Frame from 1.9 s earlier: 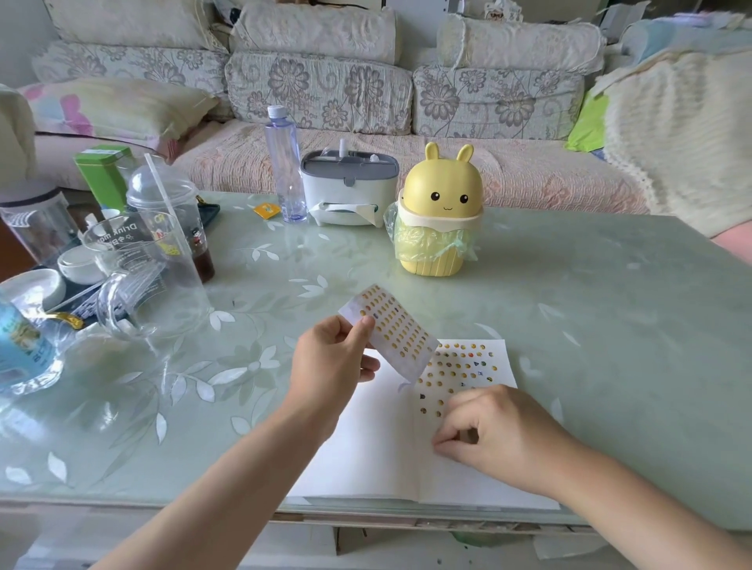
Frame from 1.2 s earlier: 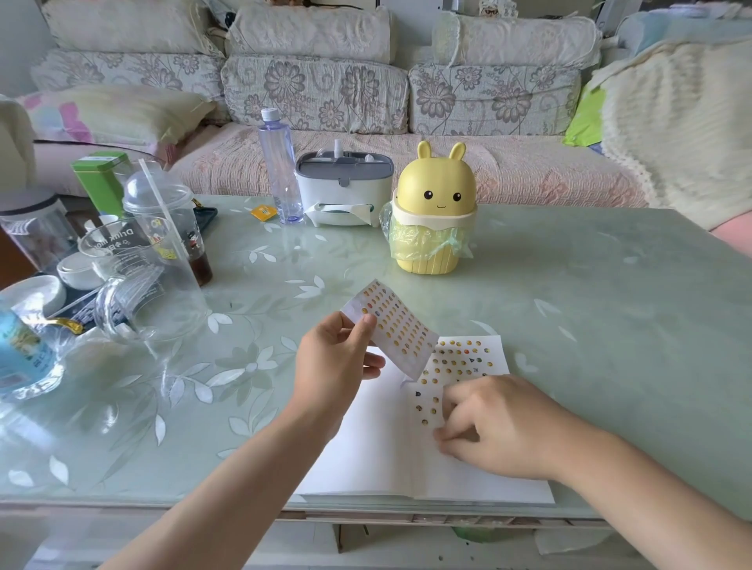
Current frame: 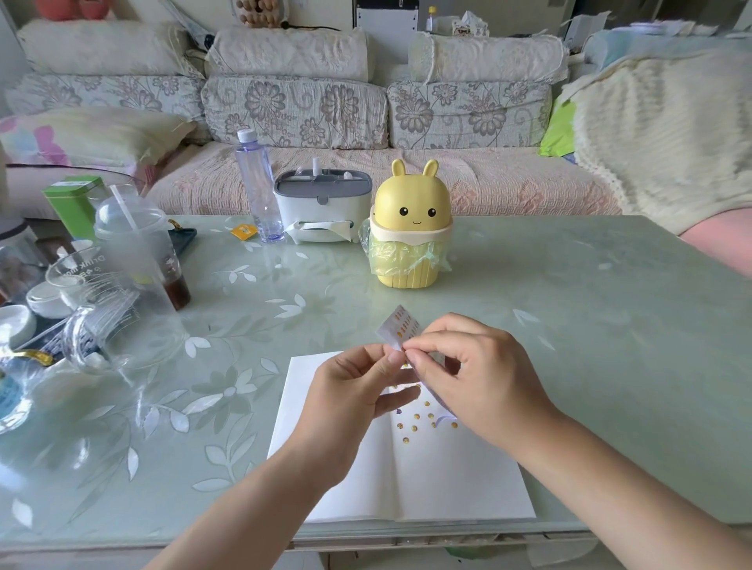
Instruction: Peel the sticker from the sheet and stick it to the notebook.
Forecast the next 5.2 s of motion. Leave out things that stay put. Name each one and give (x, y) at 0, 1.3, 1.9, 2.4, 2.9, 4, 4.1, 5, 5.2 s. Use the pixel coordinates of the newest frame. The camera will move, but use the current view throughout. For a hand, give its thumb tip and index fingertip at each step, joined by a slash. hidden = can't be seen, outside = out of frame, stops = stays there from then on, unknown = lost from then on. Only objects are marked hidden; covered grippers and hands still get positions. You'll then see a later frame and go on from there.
white emoji sticker sheet: (405, 336) (394, 355) (391, 364) (381, 323) (365, 335) (386, 340) (390, 352) (389, 345) (407, 350)
small emoji sticker: hidden hidden hidden hidden hidden (396, 336) (402, 335) (427, 446) (429, 449)
left hand: (399, 354)/(412, 362) (383, 344)/(400, 356) (374, 346)/(385, 360) (369, 335)/(391, 347) (375, 337)/(383, 347) (374, 345)/(387, 353) (364, 350)/(381, 353) (358, 338)/(376, 342) (364, 346)/(379, 348)
right hand: (412, 350)/(404, 351) (401, 338)/(392, 342) (396, 333)/(395, 346) (392, 339)/(384, 333) (388, 336)/(376, 344) (399, 329)/(398, 343) (407, 329)/(406, 344) (435, 455)/(440, 457) (464, 374)/(470, 390)

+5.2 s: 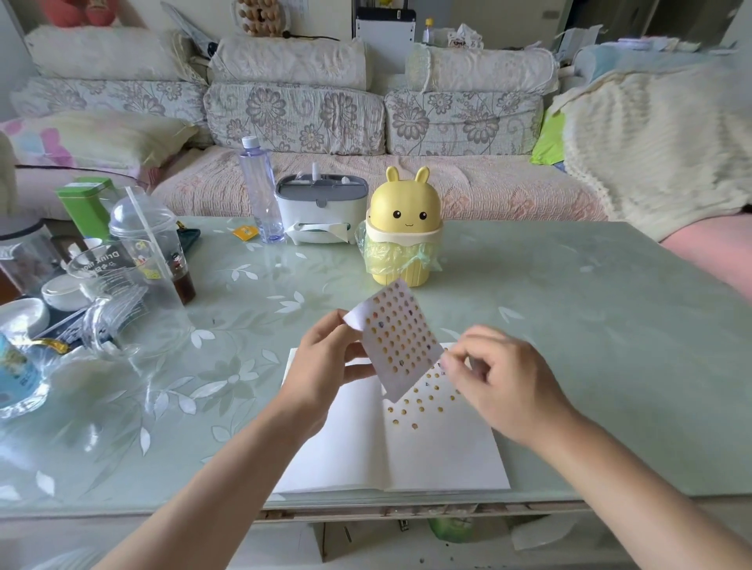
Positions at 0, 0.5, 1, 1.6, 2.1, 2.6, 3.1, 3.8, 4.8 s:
white emoji sticker sheet: (397, 337) (414, 385) (387, 357) (392, 366) (396, 364) (392, 353) (384, 344) (420, 367) (416, 372)
small emoji sticker: hidden hidden hidden hidden hidden (419, 347) (438, 422) stops
left hand: (358, 334)/(372, 335) (370, 352)/(380, 360) (373, 340)/(394, 354) (390, 346)/(400, 353) (390, 346)/(400, 353) (364, 342)/(370, 352) (361, 336)/(366, 345) (406, 343)/(416, 350) (412, 344)/(421, 347)
right hand: (447, 357)/(453, 373) (424, 342)/(419, 328) (392, 347)/(385, 342) (402, 341)/(397, 349) (409, 341)/(402, 350) (424, 353)/(422, 362) (456, 445)/(484, 451) (416, 351)/(413, 335) (425, 339)/(418, 345)

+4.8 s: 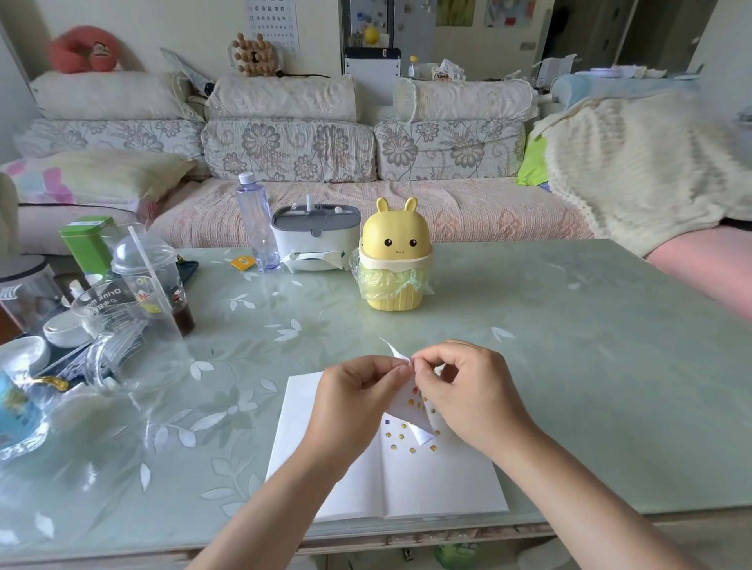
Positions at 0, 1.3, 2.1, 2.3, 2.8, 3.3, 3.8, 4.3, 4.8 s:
white emoji sticker sheet: (410, 397) (383, 356) (432, 390) (427, 384) (413, 400) (417, 391) (386, 370) (414, 378) (435, 409)
small emoji sticker: hidden hidden hidden hidden hidden (414, 358) (458, 416) hidden hidden
left hand: (405, 370)/(414, 372) (351, 339)/(360, 347) (418, 372)/(435, 368) (415, 365)/(426, 370) (410, 369)/(419, 370) (408, 366)/(411, 374) (360, 355)/(365, 360) (383, 360)/(389, 367) (413, 380)/(432, 370)
right hand: (418, 364)/(411, 371) (468, 443)/(473, 450) (428, 363)/(425, 350) (425, 363)/(420, 355) (421, 361)/(413, 364) (420, 358)/(415, 366) (475, 435)/(481, 434) (468, 435)/(491, 443) (427, 364)/(425, 365)

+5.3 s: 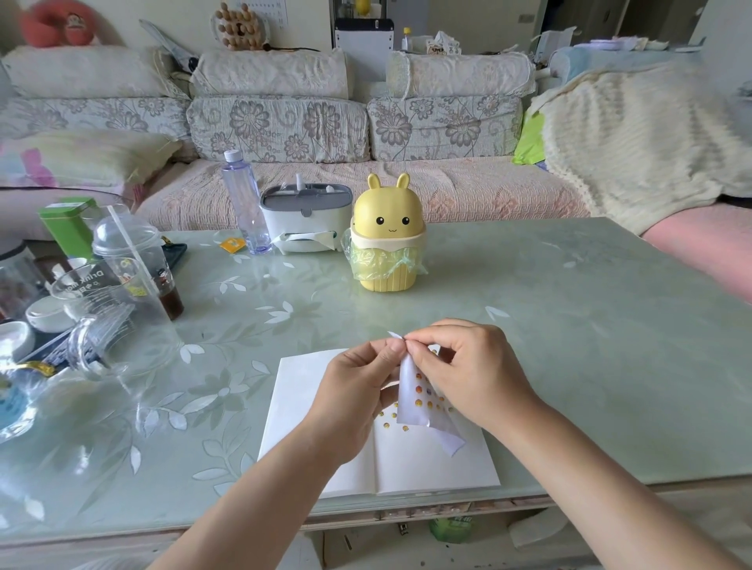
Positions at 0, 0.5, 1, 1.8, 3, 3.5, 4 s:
white emoji sticker sheet: (419, 394) (412, 386) (348, 353) (380, 375) (371, 370) (368, 363) (371, 353)
small emoji sticker: hidden (411, 337) (387, 425) (386, 442) stops
left hand: (403, 344)/(419, 356) (401, 343)/(410, 353) (311, 320)/(320, 328) (352, 357)/(354, 340) (355, 348)/(354, 344) (352, 341)/(351, 343) (337, 341)/(337, 339)
right hand: (413, 341)/(404, 343) (414, 337)/(414, 345) (402, 421)/(411, 436) (381, 350)/(375, 342) (368, 343)/(367, 351) (361, 341)/(363, 340) (391, 337)/(388, 346)

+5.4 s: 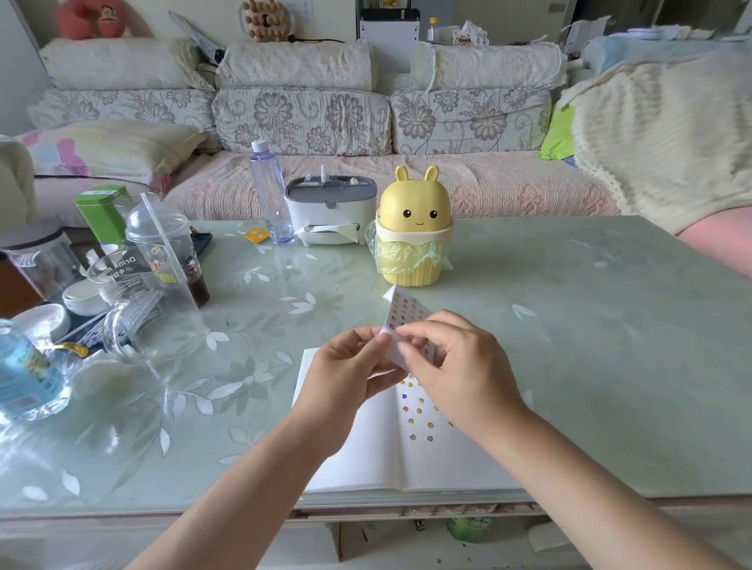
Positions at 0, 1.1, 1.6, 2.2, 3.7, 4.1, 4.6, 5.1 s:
white emoji sticker sheet: (408, 327) (399, 351) (391, 353) (409, 349) (409, 362) (413, 364) (430, 353) (456, 364)
small emoji sticker: hidden (401, 330) (441, 419) (446, 436) stops
small emoji sticker: hidden hidden hidden hidden (415, 343) (427, 345) (465, 434) (467, 432)
left hand: (385, 336)/(397, 342) (388, 340)/(399, 345) (364, 334)/(371, 342) (387, 344)/(403, 339) (400, 353)/(407, 352) (385, 356)/(401, 347) (405, 349)/(418, 342) (431, 363)/(444, 349)
right hand: (403, 345)/(398, 335) (406, 325)/(401, 335) (451, 426)/(460, 430) (450, 411)/(455, 418) (425, 340)/(417, 351) (431, 339)/(428, 351) (477, 438)/(501, 441) (459, 346)/(452, 335)

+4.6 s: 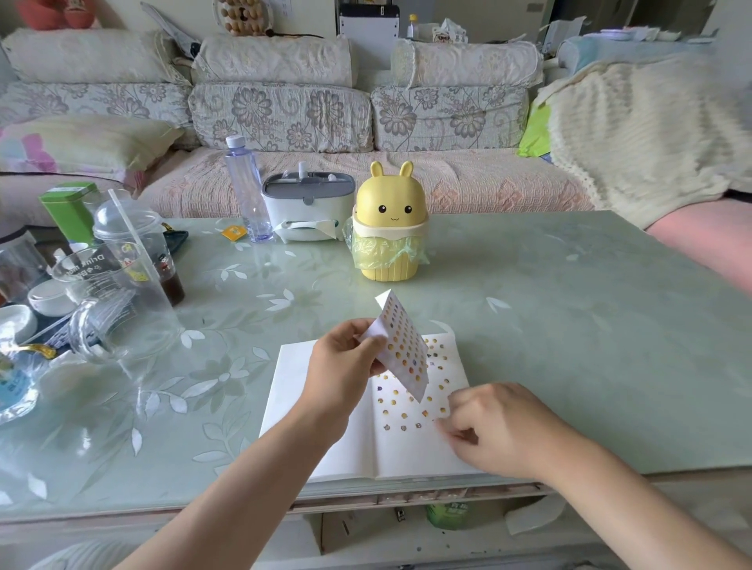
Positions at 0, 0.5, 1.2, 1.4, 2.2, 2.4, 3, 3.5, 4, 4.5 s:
white emoji sticker sheet: (402, 344) (427, 355) (402, 357) (402, 358) (408, 360) (407, 367) (416, 339) (393, 384) (383, 397) (382, 409)
left hand: (378, 341)/(390, 334) (403, 354)/(415, 341) (390, 336)/(402, 341) (390, 335)/(400, 341) (395, 334)/(400, 343) (398, 337)/(401, 351) (396, 335)/(399, 349) (372, 326)/(381, 359) (371, 363)/(372, 357) (371, 369)/(375, 358)
right hand: (448, 426)/(471, 428) (430, 336)/(423, 326) (402, 328)/(399, 334) (403, 330)/(401, 337) (407, 325)/(405, 332) (413, 332)/(408, 339) (412, 336)/(418, 346) (385, 340)/(384, 349) (369, 351)/(369, 347) (371, 359)/(369, 363)

